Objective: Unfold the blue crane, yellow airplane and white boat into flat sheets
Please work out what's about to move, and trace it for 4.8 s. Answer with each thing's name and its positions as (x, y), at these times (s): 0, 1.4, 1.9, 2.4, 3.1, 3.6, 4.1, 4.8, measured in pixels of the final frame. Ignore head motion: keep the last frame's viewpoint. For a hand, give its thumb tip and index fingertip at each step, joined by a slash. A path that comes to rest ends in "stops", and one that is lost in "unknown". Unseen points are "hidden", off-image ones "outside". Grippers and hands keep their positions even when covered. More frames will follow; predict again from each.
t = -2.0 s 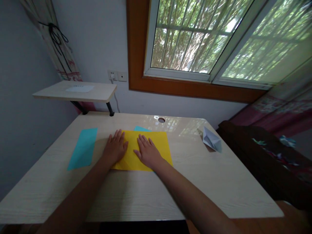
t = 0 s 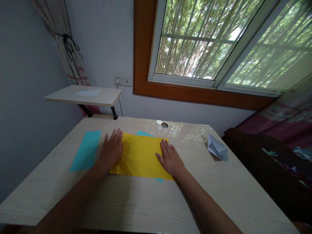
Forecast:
creased yellow paper sheet: (142, 155) (143, 156) (143, 156) (142, 156) (143, 156) (139, 151) (133, 138) (129, 136)
large blue paper sheet: (144, 134) (144, 134) (144, 134) (144, 134) (144, 134) (144, 134) (144, 134) (146, 158)
left hand: (122, 143)/(123, 132) (125, 147)/(124, 138) (121, 146)/(120, 138) (120, 144)/(120, 138) (120, 144)/(121, 144) (116, 139)/(115, 140) (108, 135)/(108, 135) (108, 140)/(108, 138)
right hand: (158, 154)/(161, 143) (158, 154)/(161, 143) (157, 154)/(160, 143) (157, 154)/(160, 143) (157, 154)/(160, 143) (163, 151)/(163, 140) (165, 149)/(164, 141) (159, 155)/(158, 147)

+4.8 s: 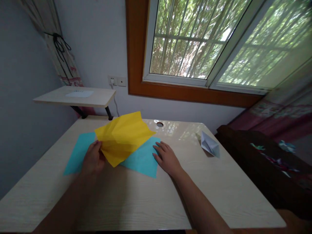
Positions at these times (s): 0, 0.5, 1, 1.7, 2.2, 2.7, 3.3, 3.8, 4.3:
creased yellow paper sheet: (124, 136) (141, 149) (141, 148) (140, 149) (141, 152) (141, 154) (142, 154) (134, 150) (128, 151)
large blue paper sheet: (141, 158) (157, 163) (157, 166) (142, 157) (142, 157) (142, 157) (124, 140) (118, 137) (111, 142)
left hand: (103, 142)/(103, 139) (130, 164)/(124, 154) (103, 154)/(103, 148) (120, 149)/(120, 141) (124, 163)/(129, 154) (125, 156)/(128, 149) (130, 161)/(133, 151) (118, 151)/(122, 144) (98, 146)/(96, 138)
right hand: (155, 154)/(153, 146) (164, 147)/(166, 140) (157, 152)/(157, 145) (158, 149)/(157, 144) (159, 150)/(158, 144) (156, 153)/(154, 143) (152, 159)/(149, 150) (151, 164)/(147, 156) (145, 170)/(141, 159)

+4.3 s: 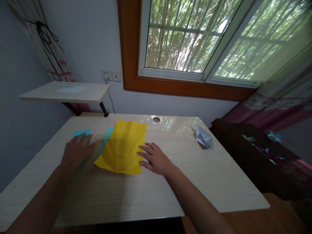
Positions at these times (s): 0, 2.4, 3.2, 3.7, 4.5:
creased yellow paper sheet: (124, 147) (123, 151) (118, 150) (109, 149) (107, 149)
large blue paper sheet: (107, 138) (115, 141) (111, 144) (103, 143) (104, 143)
white paper boat: (205, 137) (205, 137) (207, 137) (200, 139) (169, 135)
left hand: (94, 143)/(92, 135) (99, 130)/(101, 134) (134, 155)/(138, 147) (124, 150)/(129, 147) (144, 142)/(146, 137)
right hand: (142, 164)/(138, 154) (143, 164)/(138, 157) (197, 140)/(201, 136) (197, 142)/(197, 138) (173, 135)/(175, 130)

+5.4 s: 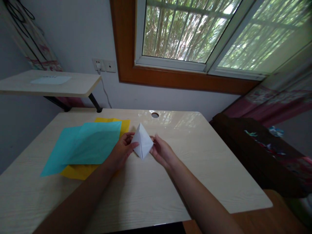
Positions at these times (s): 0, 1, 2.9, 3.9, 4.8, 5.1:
white paper boat: (142, 141) (142, 141) (137, 148) (139, 146) (131, 145) (130, 145)
right hand: (153, 136)/(148, 140) (153, 142)/(153, 145) (146, 143)/(137, 152) (144, 147)/(144, 142) (141, 158)/(140, 153) (141, 156)/(138, 149)

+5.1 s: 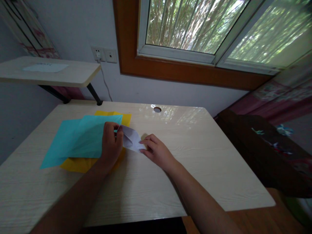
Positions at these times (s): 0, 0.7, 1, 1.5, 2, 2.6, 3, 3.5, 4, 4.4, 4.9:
white paper boat: (131, 139) (133, 138) (133, 138) (130, 133) (138, 141) (144, 140) (138, 136) (141, 135) (138, 134) (139, 132) (141, 138)
left hand: (120, 128)/(120, 129) (125, 131)/(124, 130) (126, 131)/(125, 130) (118, 126)/(116, 127) (124, 126)/(126, 123) (130, 128)/(132, 128) (124, 125)/(127, 130) (133, 132)/(136, 129) (125, 126)/(128, 125) (127, 126)/(130, 124) (130, 138)/(135, 127)
right hand: (142, 151)/(139, 144) (141, 149)/(140, 142) (144, 146)/(144, 146) (148, 146)/(145, 145) (157, 141)/(156, 141) (164, 141)/(162, 145) (148, 146)/(148, 144) (143, 143)/(145, 144) (143, 146)/(141, 146) (145, 147)/(141, 147) (155, 141)/(153, 143)

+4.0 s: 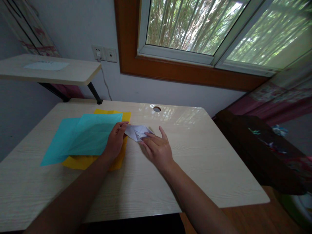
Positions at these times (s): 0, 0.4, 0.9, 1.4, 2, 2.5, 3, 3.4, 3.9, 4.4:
white paper boat: (137, 133) (139, 130) (140, 136) (144, 133) (146, 140) (143, 136) (150, 134) (152, 134) (147, 138) (151, 132)
left hand: (125, 125)/(128, 124) (127, 125)/(130, 122) (130, 136)/(135, 126) (132, 137)/(130, 131) (133, 133)/(135, 122) (132, 137)/(133, 126) (132, 137)/(137, 129) (132, 138)/(135, 131) (134, 136)/(135, 127) (141, 140)/(140, 127)
right hand: (143, 144)/(141, 144) (145, 145)/(140, 144) (154, 139)/(153, 141) (158, 133)/(157, 137) (153, 140)/(148, 138) (151, 144)/(149, 144) (156, 143)/(150, 140) (156, 146)/(148, 143) (154, 146)/(148, 145) (157, 133)/(155, 131)

